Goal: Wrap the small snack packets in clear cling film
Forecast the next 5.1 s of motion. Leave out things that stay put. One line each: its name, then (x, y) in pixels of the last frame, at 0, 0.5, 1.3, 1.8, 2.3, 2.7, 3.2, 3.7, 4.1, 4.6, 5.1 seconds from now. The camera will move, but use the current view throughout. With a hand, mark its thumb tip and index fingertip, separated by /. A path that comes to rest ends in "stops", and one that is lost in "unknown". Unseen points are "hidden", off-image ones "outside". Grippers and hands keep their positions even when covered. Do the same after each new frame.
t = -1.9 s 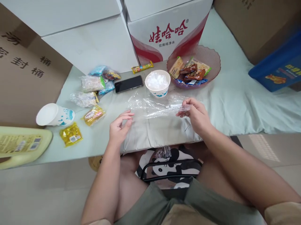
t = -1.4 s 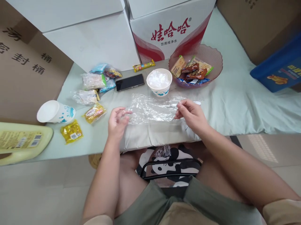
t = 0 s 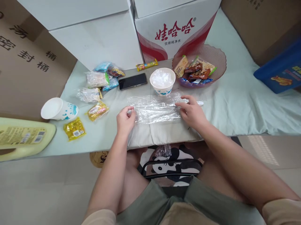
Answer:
clear cling film sheet: (155, 110) (156, 114) (160, 125) (160, 116) (160, 119) (160, 125) (162, 123) (159, 113) (162, 118) (167, 107) (164, 113)
left hand: (134, 112)/(135, 109) (136, 114)/(139, 108) (149, 121)/(147, 114) (162, 119)/(162, 119) (154, 114)/(152, 110) (145, 110)/(146, 113) (156, 118)/(150, 106) (155, 114)/(154, 112) (145, 113)/(147, 116) (149, 111)/(142, 109) (162, 113)/(161, 111)
right hand: (181, 108)/(174, 106) (176, 122)/(174, 123) (168, 124)/(171, 126) (169, 112)/(172, 113) (168, 114)/(164, 108) (172, 113)/(169, 114) (169, 112)/(171, 96) (168, 113)/(168, 109) (176, 108)/(170, 107) (173, 109)/(177, 103) (166, 115)/(168, 111)

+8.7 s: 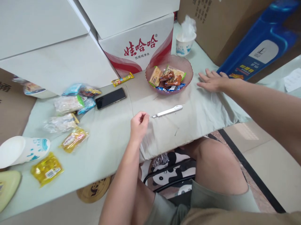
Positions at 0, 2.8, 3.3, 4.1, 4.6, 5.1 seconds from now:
flat translucent yellow snack packet: (47, 169) (50, 191) (6, 163) (20, 162) stops
yellow-orange cake snack packet: (74, 139) (74, 139) (90, 139) (116, 139) (147, 126) (133, 119)
clear cling film sheet: hidden hidden hidden hidden (144, 125) (134, 120)
white utility knife: (168, 111) (168, 111) (168, 111) (168, 111) (168, 111) (160, 113)
right hand: (196, 85)/(199, 79) (55, 186)/(41, 191) (13, 173)/(5, 160) (114, 144)/(104, 139) (150, 124)/(146, 115) (165, 118)/(163, 120)

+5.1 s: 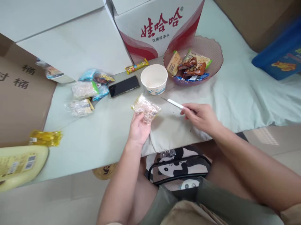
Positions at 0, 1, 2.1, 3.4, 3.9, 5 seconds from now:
yellow-orange cake snack packet: (146, 109) (156, 122) (155, 122) (155, 123) (151, 120) (158, 121)
clear cling film sheet: (147, 109) (158, 123) (159, 125) (157, 124) (156, 119) (156, 120)
white utility knife: (176, 104) (183, 105) stops
left hand: (145, 113)/(144, 107) (154, 122)/(150, 110) (146, 117)/(146, 110) (146, 121)/(144, 122) (128, 118)/(123, 112) (149, 127)/(145, 119)
right hand: (181, 110)/(178, 112) (166, 123)/(162, 121) (171, 122)/(169, 125) (171, 121)/(168, 120) (185, 110)/(175, 105) (164, 122)/(161, 123)

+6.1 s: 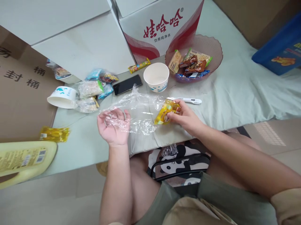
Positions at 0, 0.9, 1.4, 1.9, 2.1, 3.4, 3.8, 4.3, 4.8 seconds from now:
yellow-orange cake snack packet: (166, 112) (204, 61) stops
clear cling film sheet: (134, 114) (150, 119) (151, 132) (153, 133) (153, 131) (164, 118) (160, 118) (161, 120) (158, 119)
left hand: (96, 113)/(106, 116) (118, 111)/(129, 119) (128, 109)/(130, 115) (137, 113)/(133, 119) (139, 115)/(134, 120) (128, 108)/(123, 106) (125, 109)/(119, 107) (132, 110)/(126, 106) (138, 125)/(123, 107)
right hand: (166, 114)/(170, 106) (177, 107)/(176, 89) (166, 120)/(162, 104) (167, 112)/(168, 114) (170, 108)/(172, 113) (183, 93)/(179, 92) (185, 91)/(182, 92) (186, 89)/(187, 82) (179, 102)/(178, 94)

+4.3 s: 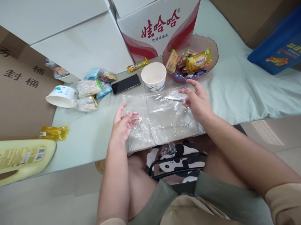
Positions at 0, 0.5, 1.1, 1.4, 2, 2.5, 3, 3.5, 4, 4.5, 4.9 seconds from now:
clear cling film sheet: (158, 119) (155, 118) (158, 114) (155, 114) (152, 112) (156, 118) (155, 122) (153, 120) (156, 133) (166, 138) (161, 128)
left hand: (130, 109)/(124, 105) (135, 123)/(121, 107) (134, 119)/(131, 111) (128, 117)/(122, 106) (113, 111)/(116, 111) (130, 115)/(125, 110) (120, 114)/(118, 116) (124, 110)/(114, 103) (134, 117)/(130, 109) (129, 104)/(133, 102) (149, 113)/(151, 114)
right hand: (182, 89)/(183, 82) (175, 101)/(174, 94) (183, 93)/(184, 91) (182, 95)/(182, 93) (183, 95)/(183, 91) (178, 99)/(177, 92) (181, 99)/(183, 101) (175, 105)/(176, 90) (177, 113)/(174, 103) (160, 130)/(163, 128) (158, 118)/(162, 117)

